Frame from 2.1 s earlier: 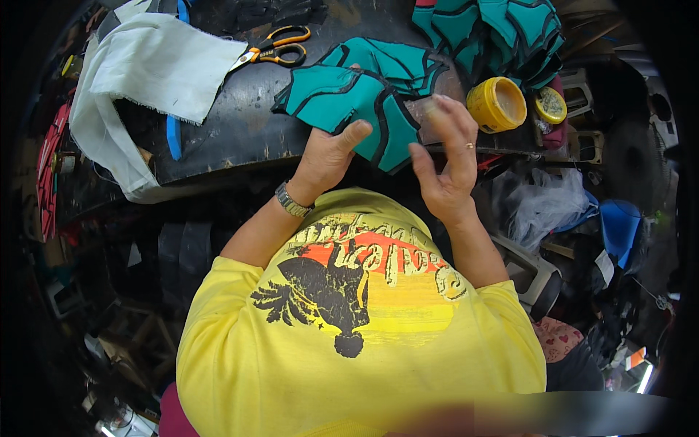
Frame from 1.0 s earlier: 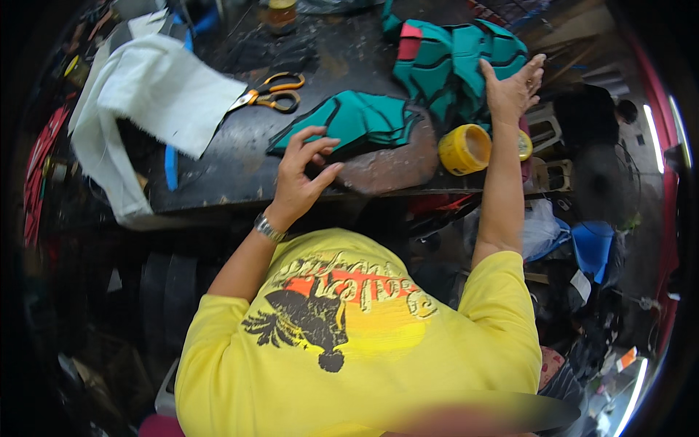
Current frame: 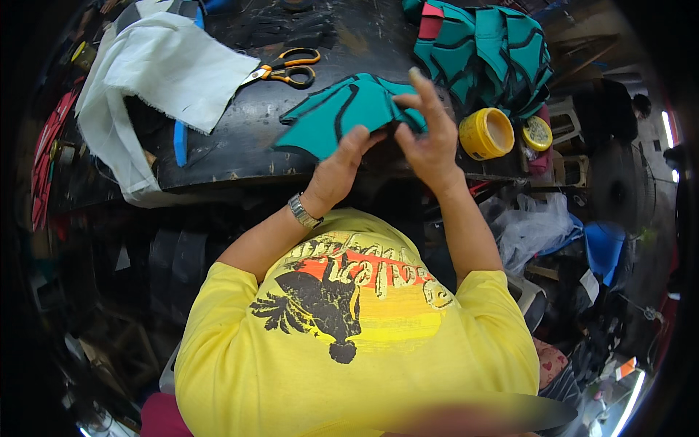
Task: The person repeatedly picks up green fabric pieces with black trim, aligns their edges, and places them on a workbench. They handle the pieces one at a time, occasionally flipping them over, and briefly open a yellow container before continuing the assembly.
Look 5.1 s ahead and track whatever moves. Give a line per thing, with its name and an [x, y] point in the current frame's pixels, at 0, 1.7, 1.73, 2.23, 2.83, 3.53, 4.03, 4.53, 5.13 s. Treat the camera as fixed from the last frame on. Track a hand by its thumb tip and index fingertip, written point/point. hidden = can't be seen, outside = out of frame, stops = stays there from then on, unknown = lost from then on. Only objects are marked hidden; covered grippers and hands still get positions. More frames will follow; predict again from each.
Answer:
green fabric piece with black trim: [349, 115] [388, 131] [387, 131] [408, 132] [403, 129] [403, 133] [401, 139] [395, 132] [389, 133]
left hand: [357, 125]/[371, 107] [377, 120]/[392, 109] [377, 119]/[391, 109] [368, 112]/[400, 110] [362, 108]/[390, 106] [365, 111]/[392, 111] [375, 122]/[394, 117] [396, 150]/[397, 131] [386, 151]/[393, 135]
right hand: [397, 124]/[412, 72] [413, 163]/[419, 126] [412, 166]/[417, 131] [453, 161]/[432, 118] [398, 186]/[402, 147] [417, 175]/[433, 128] [436, 152]/[463, 104] [428, 142]/[447, 102] [463, 142]/[473, 119]

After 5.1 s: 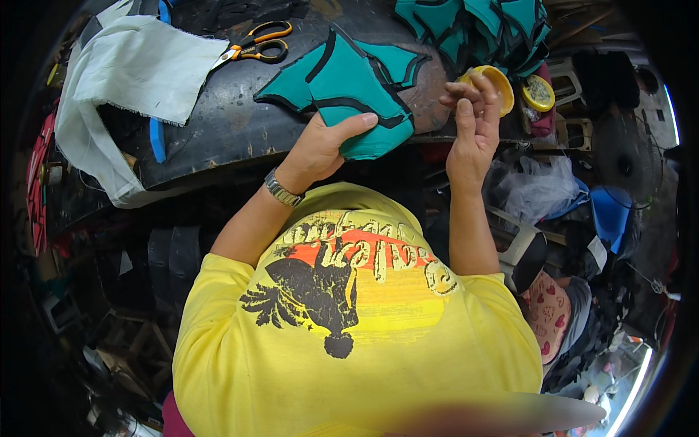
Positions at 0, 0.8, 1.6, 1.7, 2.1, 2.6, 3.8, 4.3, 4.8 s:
green fabric piece with black trim: [360, 96] [358, 97] [356, 100] [354, 99] [356, 98] [354, 97] [365, 116] [363, 113] [354, 109]
left hand: [371, 118]/[378, 100] [377, 127]/[382, 107] [370, 123]/[376, 110] [368, 123]/[374, 108] [368, 121]/[376, 104] [350, 91]/[366, 87] [369, 138]/[373, 108] [367, 131]/[370, 101] [363, 113]/[368, 97]
right hand: [457, 102]/[467, 77] [405, 122]/[411, 85] [439, 103]/[456, 78] [442, 106]/[452, 82] [421, 124]/[410, 107] [412, 133]/[428, 85] [416, 109]/[430, 75] [407, 130]/[410, 109] [383, 134]/[388, 104]

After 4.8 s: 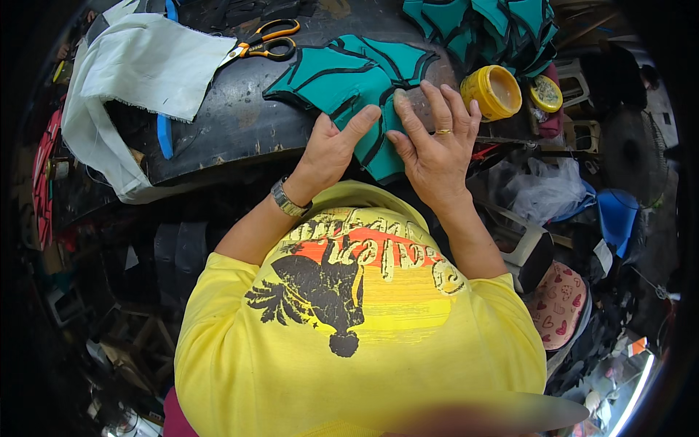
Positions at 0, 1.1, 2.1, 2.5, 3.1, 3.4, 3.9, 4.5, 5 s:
green fabric piece with black trim: [363, 107] outside [385, 8] stops
green fabric piece with black trim: [377, 55] [377, 55] [343, 82] [375, 89] [370, 82] [367, 86] [372, 86] stops
left hand: [371, 111]/[376, 95] [360, 117]/[365, 81] [329, 82]/[346, 65] [352, 78]/[371, 70] [383, 84]/[402, 77] [384, 92]/[398, 82] [370, 86]/[390, 81] [362, 83]/[388, 77] [358, 81]/[383, 77]
right hand: [391, 132]/[396, 102] [369, 6]/outside [383, 129]/[401, 33] [500, 82]/[506, 88] [459, 136]/[460, 99] [417, 128]/[427, 87] [417, 161]/[415, 131] [389, 143]/[409, 90] [403, 146]/[412, 97]

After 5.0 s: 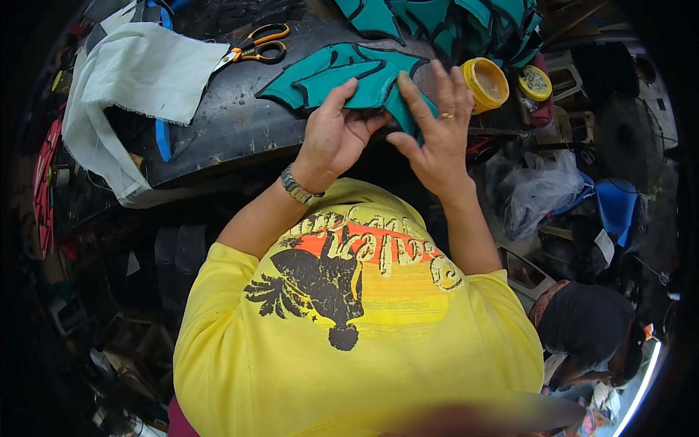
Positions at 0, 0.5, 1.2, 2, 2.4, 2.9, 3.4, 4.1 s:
green fabric piece with black trim: [363, 85] [361, 92] [361, 97] [359, 97] [358, 103] [358, 101] [361, 102] [366, 108]
left hand: [345, 79]/[370, 73] [370, 102]/[375, 85] [377, 111]/[383, 96] [369, 105]/[371, 79] [354, 90]/[368, 82] [329, 68]/[358, 70] [375, 124]/[376, 95] [366, 116]/[368, 87]
right hand: [390, 138]/[397, 90] [408, 106]/[437, 57] [407, 93]/[406, 59] [415, 110]/[403, 89] [421, 104]/[389, 90] [412, 107]/[437, 51] [395, 104]/[415, 58] [404, 114]/[399, 104]

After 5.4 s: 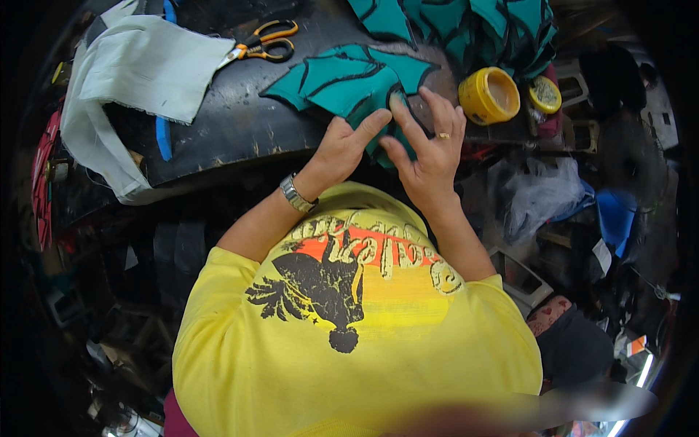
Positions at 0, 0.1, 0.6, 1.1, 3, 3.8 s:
green fabric piece with black trim: [363, 98] [370, 84] outside [375, 0] stops
green fabric piece with black trim: [286, 85] [286, 85] [286, 85] [324, 70] [339, 79] [348, 78]
left hand: [384, 116]/[393, 100] [388, 110]/[391, 83] [369, 36]/outside [356, 113]/[360, 94] [386, 90]/[393, 77] [356, 74]/[373, 63]
right hand: [381, 141]/[398, 99] [372, 146]/[415, 81] [395, 4]/outside [367, 61]/[363, 25] [414, 117]/[420, 77] [465, 134]/[425, 113]

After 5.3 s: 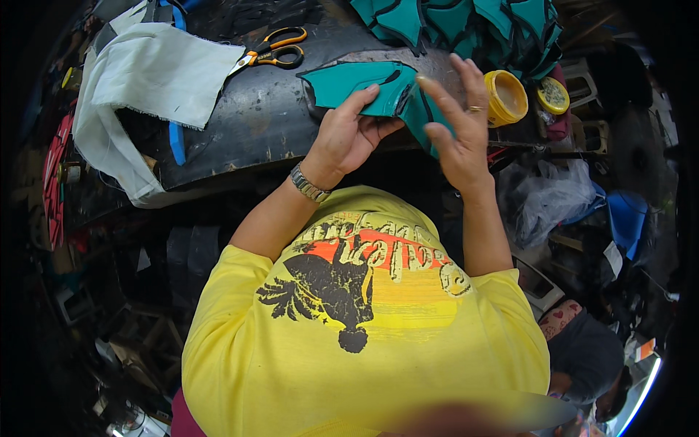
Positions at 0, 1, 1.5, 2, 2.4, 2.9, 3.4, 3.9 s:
green fabric piece with black trim: [380, 94] [376, 100] [373, 103] [370, 107] [368, 103] [397, 205] [382, 160] [390, 154]
left hand: [369, 86]/[386, 79] [387, 108]/[388, 90] [385, 116]/[391, 101] [381, 116]/[388, 75] [385, 128]/[393, 81] [398, 188]/[429, 179] [385, 208]/[422, 198] [391, 193]/[427, 188]
right hand: [421, 126]/[422, 81] [416, 107]/[436, 63] [419, 101]/[430, 59] [449, 99]/[452, 79] [435, 117]/[446, 85] [471, 122]/[497, 84] [471, 133]/[498, 90] [463, 149]/[495, 86]

